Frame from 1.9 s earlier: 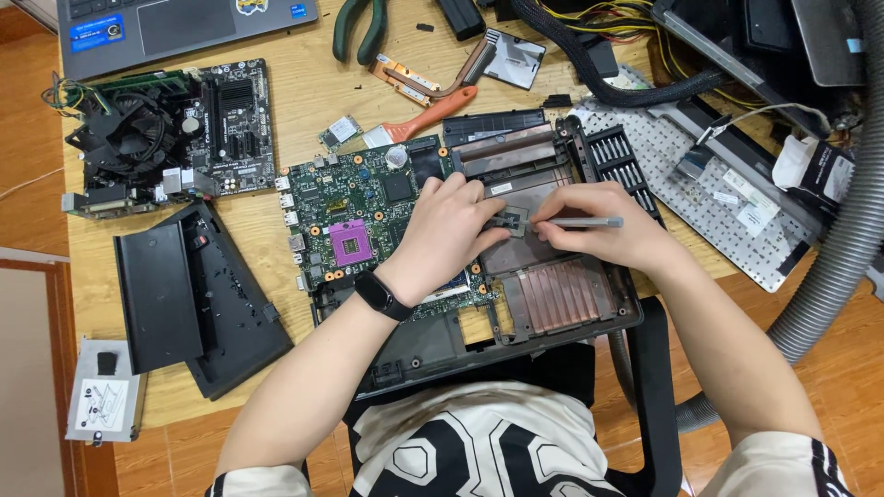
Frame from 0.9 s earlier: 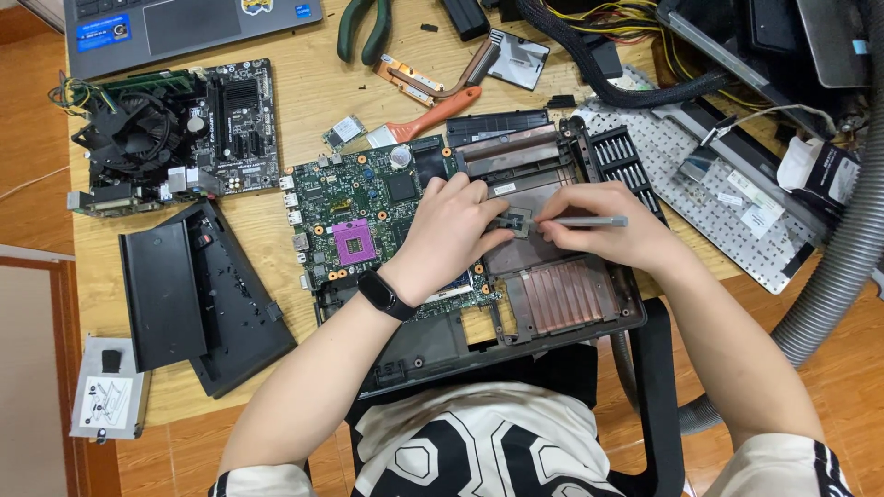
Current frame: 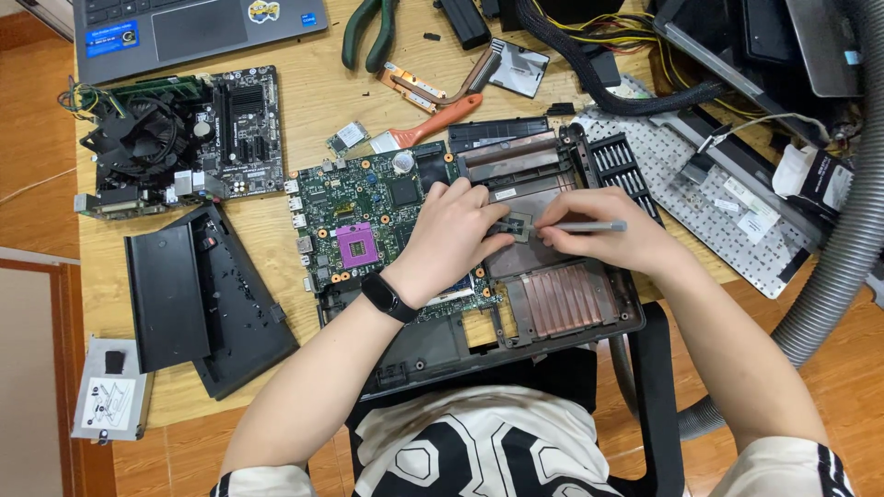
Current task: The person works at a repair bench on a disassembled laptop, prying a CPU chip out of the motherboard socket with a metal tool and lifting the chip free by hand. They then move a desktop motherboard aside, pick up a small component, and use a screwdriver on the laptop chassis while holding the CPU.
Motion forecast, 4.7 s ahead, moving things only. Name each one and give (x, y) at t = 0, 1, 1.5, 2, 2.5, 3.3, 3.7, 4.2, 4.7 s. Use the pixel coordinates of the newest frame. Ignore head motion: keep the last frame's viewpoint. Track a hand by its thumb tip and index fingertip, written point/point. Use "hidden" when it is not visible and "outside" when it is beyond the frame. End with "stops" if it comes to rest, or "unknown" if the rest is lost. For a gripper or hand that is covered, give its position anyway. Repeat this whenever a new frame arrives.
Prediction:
gray metal precision screwdriver: (583, 226) (583, 227) (559, 217) (557, 214) (556, 215) (581, 225) (583, 220) (583, 210) (582, 211)
left hand: (509, 245)/(506, 213) (508, 244)/(505, 211) (490, 190)/(494, 182) (503, 205)/(492, 201) (510, 228)/(496, 219) stops
right hand: (545, 241)/(543, 230) (546, 241)/(544, 228) (536, 255)/(520, 222) (529, 253)/(520, 213) (529, 253)/(528, 213) (548, 234)/(539, 222) (549, 228)/(541, 223) stops

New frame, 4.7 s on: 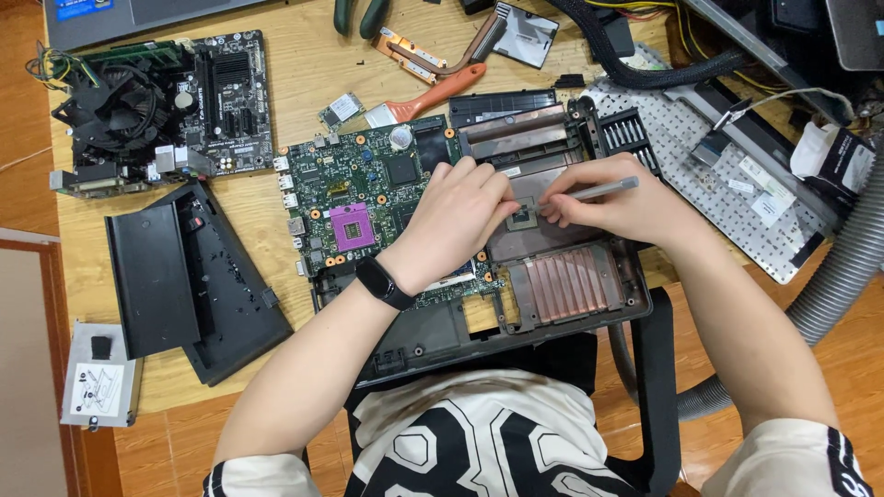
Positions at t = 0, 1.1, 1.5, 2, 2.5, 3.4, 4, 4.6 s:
gray metal precision screwdriver: (593, 192) (592, 196) (592, 197) (591, 199) (591, 199) (592, 199) (571, 206) (562, 195)
left hand: (515, 212)/(500, 202) (506, 221)/(507, 202) (503, 218)/(512, 202) (509, 237)/(513, 203) (509, 237)/(512, 204) (510, 239)/(512, 205) (506, 221)/(503, 205) (508, 216)/(506, 206)
right hand: (555, 203)/(546, 202) (554, 208)/(549, 206) (552, 210)/(548, 207) (552, 211)/(549, 207) (551, 212)/(548, 208) (554, 207)/(548, 205) (532, 254)/(544, 215) (526, 239)/(534, 201)

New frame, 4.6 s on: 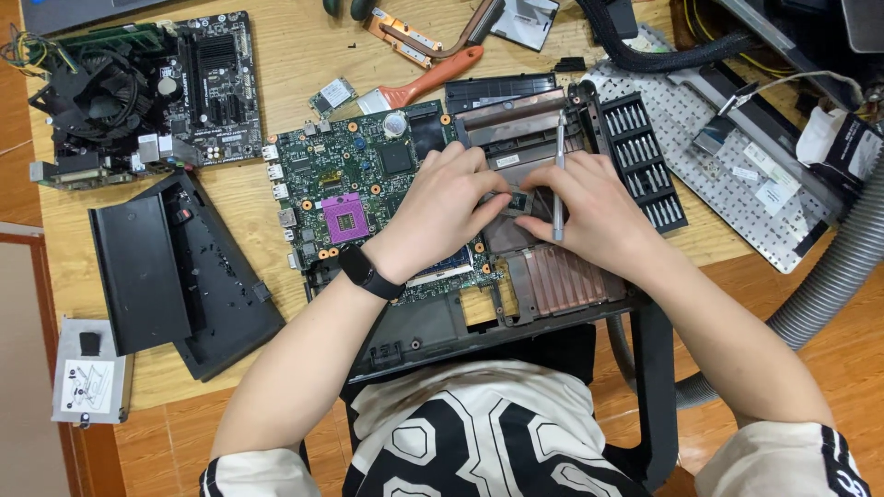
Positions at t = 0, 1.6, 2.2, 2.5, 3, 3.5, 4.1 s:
gray metal precision screwdriver: (559, 182) (585, 200) (584, 198) (584, 197) (583, 198) (582, 198) (585, 192)
right hand: (523, 227)/(531, 188) (547, 204)/(543, 197) (546, 202)/(542, 198) stops

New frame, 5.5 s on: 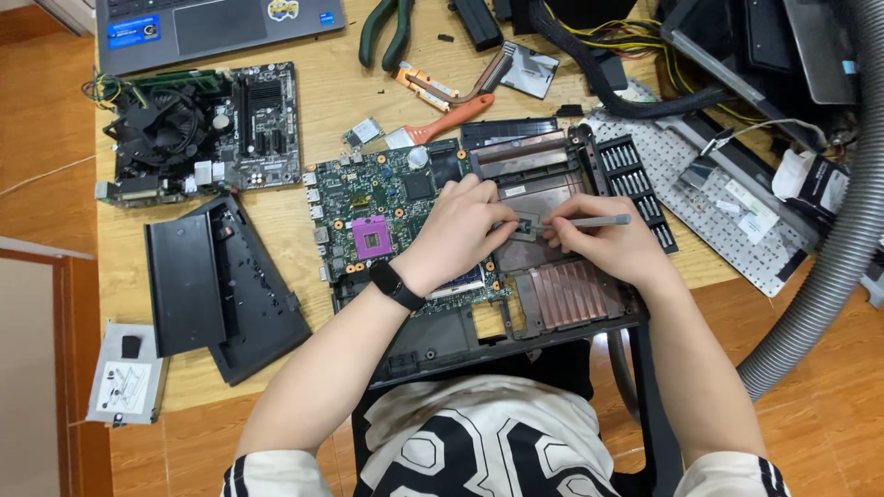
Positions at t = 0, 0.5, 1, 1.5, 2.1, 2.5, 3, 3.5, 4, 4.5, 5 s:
gray metal precision screwdriver: (587, 222) (590, 220) (589, 219) (589, 218) (588, 218) (588, 219) (587, 219) (576, 215) (564, 210) (560, 213) (590, 219)
right hand: (555, 225)/(550, 224) (556, 221)/(550, 221) (556, 219)/(550, 219) (556, 220)/(550, 220) (557, 218)/(551, 217) (556, 222)/(549, 221) (556, 222)/(550, 222) (545, 241)/(549, 220) (532, 254)/(536, 215) (532, 251)/(530, 215) (565, 215)/(549, 219)

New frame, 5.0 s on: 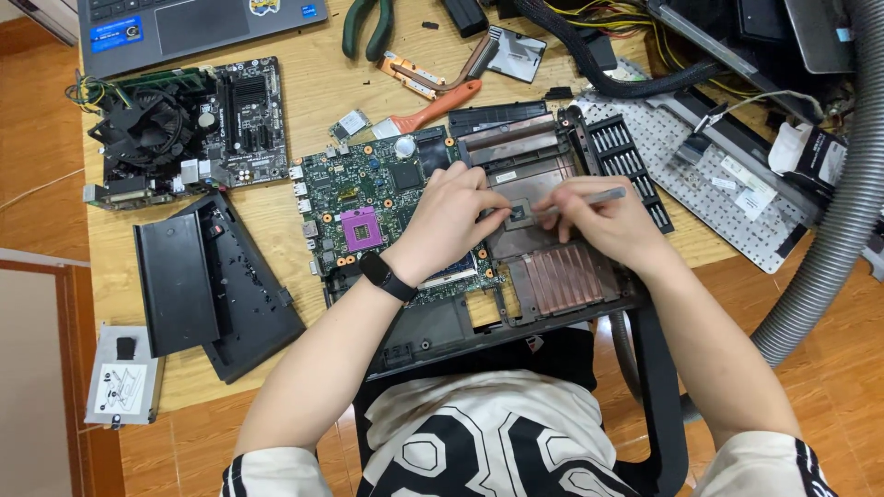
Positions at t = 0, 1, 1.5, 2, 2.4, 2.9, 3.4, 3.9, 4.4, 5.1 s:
right hand: (556, 198)/(540, 203) (551, 213)/(539, 206) stops

